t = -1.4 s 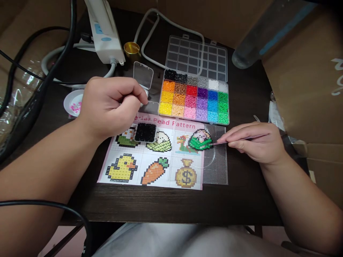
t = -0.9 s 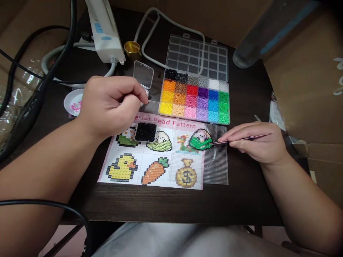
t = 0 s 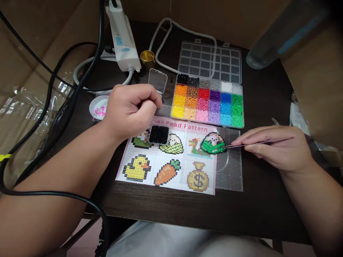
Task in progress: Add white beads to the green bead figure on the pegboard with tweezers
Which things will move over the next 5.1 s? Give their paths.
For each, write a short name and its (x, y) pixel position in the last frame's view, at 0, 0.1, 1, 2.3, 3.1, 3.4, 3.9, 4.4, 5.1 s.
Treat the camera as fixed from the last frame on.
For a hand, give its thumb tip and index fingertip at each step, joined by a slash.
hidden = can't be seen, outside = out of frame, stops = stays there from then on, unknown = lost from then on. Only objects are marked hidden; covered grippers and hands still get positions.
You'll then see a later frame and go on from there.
pink tweezers: (259, 143) (260, 143) (261, 141) (265, 139) (263, 138) (262, 136) (282, 116) (275, 114) (274, 113)
left hand: (147, 104)/(159, 112) (147, 104)/(159, 111) (144, 103)/(158, 107) (160, 95)/(141, 114) (163, 95)/(135, 117) (158, 92)/(138, 118) (155, 91)/(134, 120) (157, 91)/(129, 115) (157, 92)/(134, 117)
right hand: (241, 148)/(243, 145) (241, 148)/(242, 144) (246, 144)/(246, 142) (257, 144)/(254, 141) (252, 143)/(250, 139) (251, 141)/(248, 137) (267, 114)/(267, 111) (260, 112)/(256, 110) (258, 111)/(255, 108)

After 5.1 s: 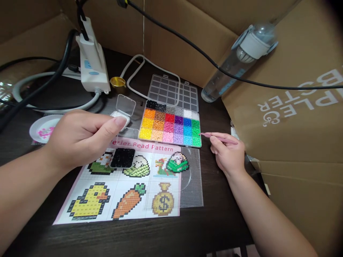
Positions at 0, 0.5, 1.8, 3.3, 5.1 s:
pink tweezers: (220, 138) (220, 139) (209, 159) (208, 159) (220, 138)
right hand: (210, 136)/(208, 134) (209, 137)/(208, 134) (200, 163)/(199, 164) (199, 162)/(197, 163) (211, 137)/(210, 135)

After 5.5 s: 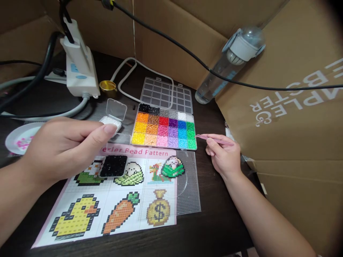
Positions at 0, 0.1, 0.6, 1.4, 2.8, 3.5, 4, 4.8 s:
pink tweezers: (215, 139) (215, 139) (215, 140) (216, 141) (204, 163) (214, 140) stops
left hand: (111, 127)/(91, 154) (113, 129)/(90, 157) (114, 129)/(91, 158) (111, 129)/(86, 157) (112, 130)/(77, 160) (111, 130)/(85, 158) (114, 130)/(85, 158) (113, 130)/(88, 158)
right hand: (206, 138)/(204, 137) (206, 138)/(204, 137) (205, 138)/(203, 137) (207, 139)/(206, 139) (196, 166)/(193, 165) (206, 139)/(204, 137) (204, 137)/(202, 136) (204, 137)/(203, 136)

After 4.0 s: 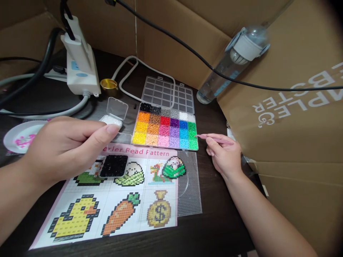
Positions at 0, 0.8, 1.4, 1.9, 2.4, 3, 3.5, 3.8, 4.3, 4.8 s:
pink tweezers: (215, 139) (216, 140) (208, 161) (208, 162) (207, 163) (208, 161) (212, 152) (216, 153) (213, 152) (211, 153)
right hand: (206, 138)/(204, 136) (206, 137)/(205, 137) (200, 164)/(199, 164) (199, 166)/(197, 165) (199, 167)/(197, 166) (199, 165)/(198, 164) (210, 153)/(207, 149) (216, 155)/(214, 150) (213, 154)/(208, 148) (208, 155)/(203, 148)

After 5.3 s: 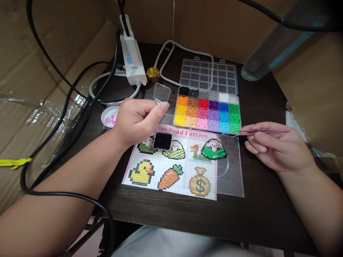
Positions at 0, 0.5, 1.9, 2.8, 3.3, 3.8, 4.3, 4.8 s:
pink tweezers: (261, 132) (265, 129) (277, 131) (281, 130) (278, 129) (284, 123) (295, 124) (292, 120)
right hand: (253, 135)/(250, 129) (254, 131)/(253, 125) (257, 128)/(260, 123) (262, 128)/(266, 125) (259, 124)/(260, 122) (276, 119)/(272, 114) (306, 122)/(280, 111) (305, 118)/(280, 109)

